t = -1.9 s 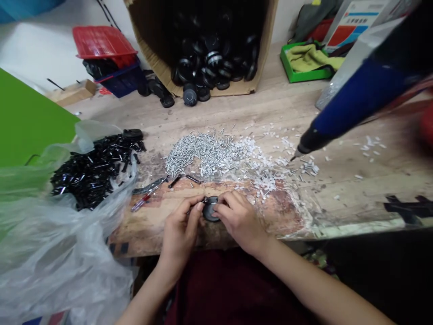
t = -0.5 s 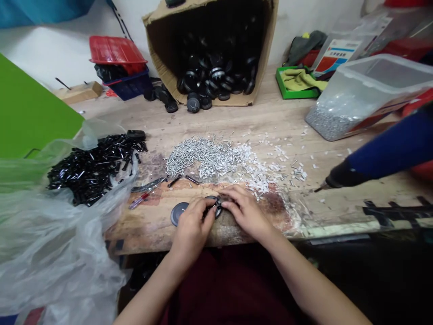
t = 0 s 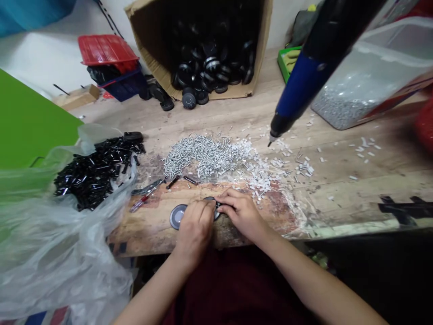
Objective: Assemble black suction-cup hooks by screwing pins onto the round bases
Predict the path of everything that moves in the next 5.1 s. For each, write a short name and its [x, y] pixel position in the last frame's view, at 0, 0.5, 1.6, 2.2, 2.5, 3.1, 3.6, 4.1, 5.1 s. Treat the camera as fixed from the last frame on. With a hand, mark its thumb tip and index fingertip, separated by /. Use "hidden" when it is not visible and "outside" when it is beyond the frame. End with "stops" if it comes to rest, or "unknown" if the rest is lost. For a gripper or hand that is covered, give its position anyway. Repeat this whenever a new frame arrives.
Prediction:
round black suction-cup base: [212, 209] [211, 209] [208, 222] [212, 230] [208, 228] [204, 224] [214, 200] [219, 194] [214, 213]
left hand: [213, 213]/[217, 205] [209, 210]/[212, 213] [203, 218]/[206, 210] [202, 226]/[206, 218] [202, 225]/[206, 217] [198, 215]/[201, 209] [203, 199]/[207, 196] [202, 175]/[203, 181] [205, 208]/[208, 206]
right hand: [219, 206]/[211, 202] [218, 206]/[211, 202] [206, 241]/[208, 206] [203, 257]/[201, 211] [200, 252]/[202, 209] [201, 243]/[198, 206] [219, 201]/[216, 185] [225, 196]/[225, 181] [222, 209]/[211, 192]

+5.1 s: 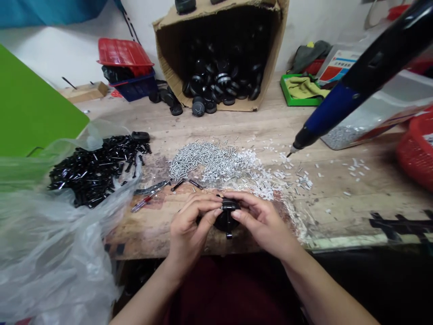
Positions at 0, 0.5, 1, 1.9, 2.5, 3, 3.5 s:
round black suction-cup base: [227, 217] [227, 219] [224, 219] [225, 217] [171, 198] [165, 203] [181, 212]
glossy black hook arm: [229, 205] [229, 208] [226, 208] [187, 199] [161, 192] [156, 197] [175, 203]
small silver screw: hidden hidden hidden hidden hidden [174, 181] [187, 196]
left hand: [217, 212]/[221, 209] [220, 215]/[225, 212] [216, 222]/[223, 214] [233, 241]/[226, 204] [169, 196]/[173, 188] [166, 200]/[169, 189] [191, 211]/[184, 196]
right hand: [233, 213]/[224, 196] [232, 217]/[225, 200] [228, 219]/[226, 200] [230, 215]/[229, 202] [192, 169]/[190, 170] [177, 180]/[175, 182] [195, 196]/[190, 201]

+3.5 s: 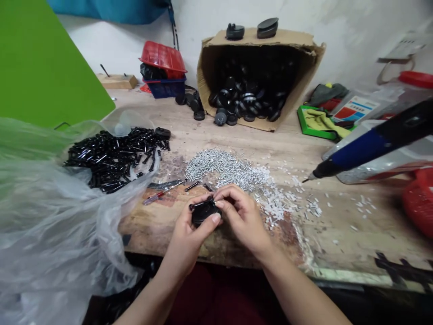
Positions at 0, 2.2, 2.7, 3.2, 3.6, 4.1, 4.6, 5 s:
round black suction-cup base: [205, 213] [237, 246] [242, 244] [242, 244] [224, 245] [164, 240] [158, 216] [161, 215]
blue and black electric screwdriver: [375, 143] hidden [392, 233] [386, 190] [382, 162] stops
glossy black hook arm: [200, 203] [237, 237] [241, 234] [239, 234] [223, 233] [187, 222] [159, 213] [159, 214]
small silver screw: [214, 199] [252, 244] hidden hidden hidden hidden hidden hidden
left hand: [216, 214]/[209, 198] [255, 249]/[250, 244] [262, 249]/[252, 238] [259, 248]/[249, 238] [243, 255]/[232, 231] [177, 238]/[178, 217] [167, 214]/[164, 199] [216, 194]/[217, 197]

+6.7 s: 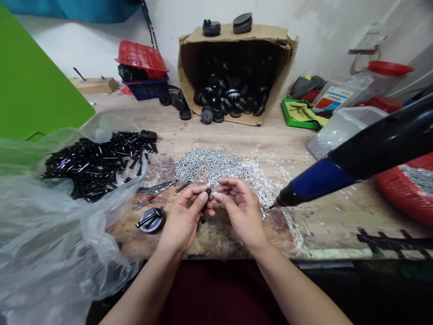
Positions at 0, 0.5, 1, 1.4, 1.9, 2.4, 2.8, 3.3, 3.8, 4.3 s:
round black suction-cup base: [199, 222] [199, 222] [199, 222] [199, 222] [191, 222] [191, 220] [192, 219] [203, 230] [211, 236] [207, 216]
short black pin: [207, 196] [213, 201] [196, 198] [192, 213] [200, 222] [200, 221] [202, 221] hidden hidden hidden
left hand: [210, 195]/[208, 189] [212, 200]/[205, 198] [198, 203]/[195, 195] [189, 216]/[190, 212] [191, 225]/[198, 223] [189, 228]/[196, 224] [189, 229]/[198, 224] [196, 229]/[200, 224] [202, 236]/[205, 230] [203, 223]/[204, 216]
right hand: [219, 195]/[218, 184] [220, 199]/[225, 184] [202, 199]/[206, 186] [195, 219]/[190, 208] [198, 224]/[193, 219] [198, 225]/[194, 219] [199, 223]/[195, 219] [191, 254]/[200, 213] [198, 258]/[204, 220] [208, 225]/[212, 202]

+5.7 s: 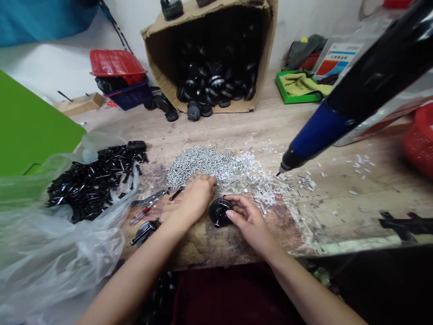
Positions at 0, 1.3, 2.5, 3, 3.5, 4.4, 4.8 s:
round black suction-cup base: [221, 212] [224, 223] [148, 233] [147, 230] [151, 230] [186, 238] [215, 239]
glossy black hook arm: hidden [225, 218] [140, 227] [140, 224] [144, 226] [181, 227] [210, 229]
small silver screw: hidden hidden hidden hidden hidden [190, 224] [223, 227]
left hand: [214, 186]/[215, 189] [217, 221]/[216, 221] [160, 237]/[151, 218] [152, 230]/[152, 218] [154, 231]/[159, 221] [201, 243]/[189, 218] [229, 244]/[221, 223]
right hand: [227, 212]/[225, 199] [234, 224]/[232, 193] [171, 198]/[168, 199] [178, 181]/[178, 185] [176, 180]/[173, 181] [193, 231]/[194, 235] [231, 231]/[222, 233]

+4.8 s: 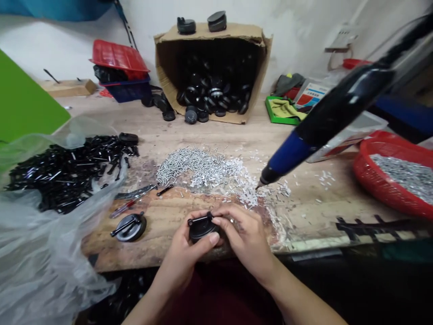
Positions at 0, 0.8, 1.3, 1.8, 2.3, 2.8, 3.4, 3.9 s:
round black suction-cup base: [204, 228] [208, 229] [205, 229] [204, 228] [206, 232] [206, 234] [204, 232] [152, 258]
blue and black electric screwdriver: [315, 131] [335, 238] [312, 245] [290, 243] [301, 251] [305, 243] [294, 170] [281, 144]
glossy black hook arm: [200, 219] [204, 220] [202, 219] [201, 218] [204, 222] [205, 226] [202, 223] [150, 247]
left hand: [216, 232]/[209, 215] [217, 227]/[218, 225] [214, 226]/[216, 218] [217, 225]/[214, 217] [220, 230]/[217, 223] [221, 233]/[218, 230] [220, 235]/[215, 223] [168, 253]/[167, 234]
right hand: [219, 220]/[212, 220] [249, 212]/[286, 174] [244, 228]/[296, 194] [245, 225]/[258, 218] [235, 234]/[266, 219] [239, 225]/[269, 197] [249, 196]/[288, 159] [159, 242]/[150, 244]

